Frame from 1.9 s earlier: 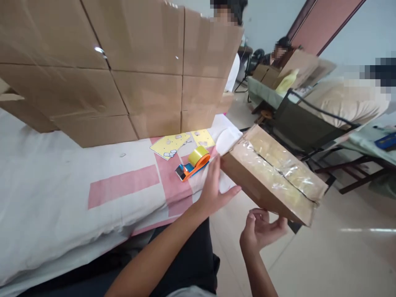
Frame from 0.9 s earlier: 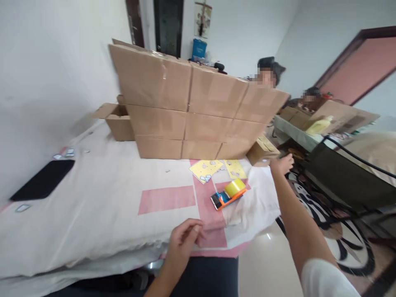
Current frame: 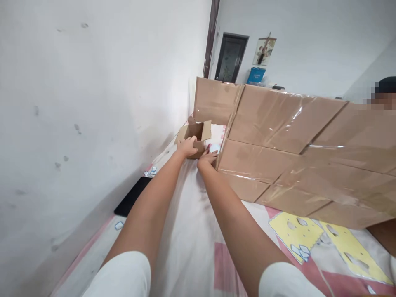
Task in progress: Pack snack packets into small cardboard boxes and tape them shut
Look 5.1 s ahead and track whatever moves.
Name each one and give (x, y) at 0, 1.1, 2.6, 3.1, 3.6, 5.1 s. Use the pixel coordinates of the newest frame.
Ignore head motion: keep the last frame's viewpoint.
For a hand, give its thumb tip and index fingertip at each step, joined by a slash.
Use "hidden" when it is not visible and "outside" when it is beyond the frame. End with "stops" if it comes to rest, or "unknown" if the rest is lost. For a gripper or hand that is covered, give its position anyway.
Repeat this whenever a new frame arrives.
oblong cardboard box with glossy flaps: (195, 139) (156, 182) outside outside outside outside
left hand: (196, 150)/(196, 143) (159, 198)/(155, 197) unknown
right hand: (202, 155)/(206, 150) (181, 152)/(186, 149) unknown

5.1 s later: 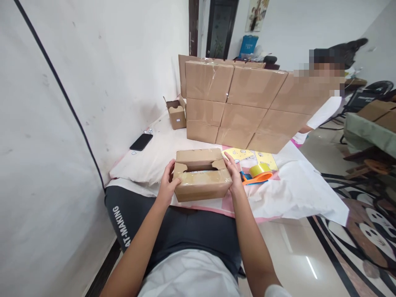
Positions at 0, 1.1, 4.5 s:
oblong cardboard box with glossy flaps: (202, 175) (200, 170) (191, 148)
orange and blue tape dispenser: (257, 174) (255, 172) (226, 162)
left hand: (179, 178)/(174, 160) (190, 177)/(195, 162) (209, 184)/(207, 166)
right hand: (228, 162)/(226, 151) (254, 167)/(269, 167) (235, 162)/(225, 169)

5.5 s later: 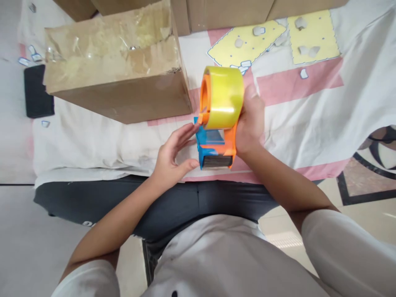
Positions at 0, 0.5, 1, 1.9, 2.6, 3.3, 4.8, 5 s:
orange and blue tape dispenser: (220, 116) (231, 93) (227, 98) (214, 120) (176, 133) (183, 132) hidden (299, 64)
strip of clear tape: hidden (214, 152) (212, 153) (207, 160) (200, 169) (199, 165) (203, 160) (193, 160)
left hand: (198, 165)/(191, 122) (217, 167)/(218, 173) (214, 157)/(211, 164) (210, 158)/(204, 168) (194, 164)/(198, 179) (195, 160)/(200, 168) (204, 156)/(204, 153) (196, 154)/(199, 151)
right hand: (255, 76)/(225, 109) (246, 77)/(230, 102) (262, 50)/(237, 99) (228, 81)/(220, 98) (212, 103)/(199, 128) (205, 98)/(201, 127) unknown

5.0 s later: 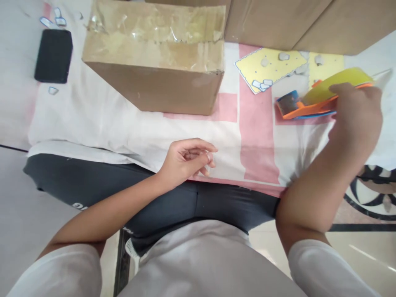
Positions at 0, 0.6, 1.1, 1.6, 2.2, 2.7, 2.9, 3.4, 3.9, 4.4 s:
strip of clear tape: (209, 161) (219, 151) (172, 112) (74, 30) outside outside (95, 27) (109, 37) hidden hidden
left hand: (217, 156)/(216, 153) (218, 153)/(224, 152) (199, 144)/(205, 132) unknown
right hand: (332, 95)/(330, 106) (220, 156)/(223, 160) (356, 117)/(357, 120) (38, 2)/outside unknown

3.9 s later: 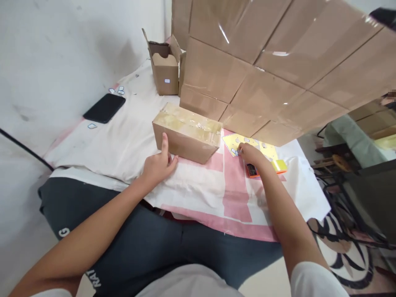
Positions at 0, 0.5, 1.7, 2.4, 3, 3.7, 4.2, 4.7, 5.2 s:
small bunch of blue-edged labels: (235, 152) (235, 152) (209, 169) (192, 177) (195, 176) (192, 176) (195, 175) (208, 174) (238, 153)
single blue-edged white label: hidden hidden hidden (234, 147) (202, 173) (228, 143) (251, 137) (269, 132) (272, 134)
left hand: (175, 157)/(162, 133) (175, 160)/(164, 135) (198, 187)/(196, 177) (195, 179)/(187, 184) (198, 179)/(194, 183) (193, 177)/(188, 184) (195, 178)/(190, 184) (211, 174)/(203, 179) (239, 155)/(236, 149)
right hand: (240, 153)/(238, 151) (240, 153)/(238, 152) (218, 167)/(219, 171) (237, 149)/(239, 152) (202, 176)/(205, 179) (231, 155)/(232, 158) unknown

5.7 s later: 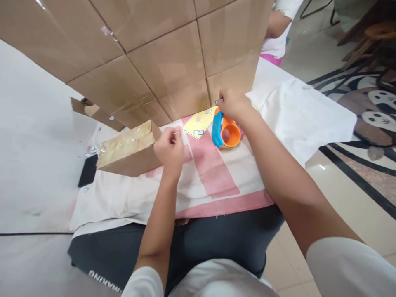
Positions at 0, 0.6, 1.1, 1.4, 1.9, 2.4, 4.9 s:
oblong cardboard box with glossy flaps: (129, 150) (137, 148) (139, 152) (139, 161) (282, 95) (314, 94) hidden
open cardboard box with white label: (99, 115) (99, 115) (99, 115) (99, 115) (99, 115) (99, 115) (70, 114)
single blue-edged white label: (218, 102) (174, 153) (166, 154) (164, 167) hidden hidden hidden
left hand: (177, 126)/(180, 133) (140, 144)/(139, 134) (140, 150)/(141, 137) (124, 160)/(137, 156) (323, 133)/(302, 123) (304, 110)/(305, 88) (62, 123)/(76, 122)
right hand: (217, 98)/(221, 101) (177, 151)/(179, 152) (166, 154)/(161, 135) (163, 167)/(160, 145) (297, 137)/(324, 105) (294, 129)/(380, 98) unknown

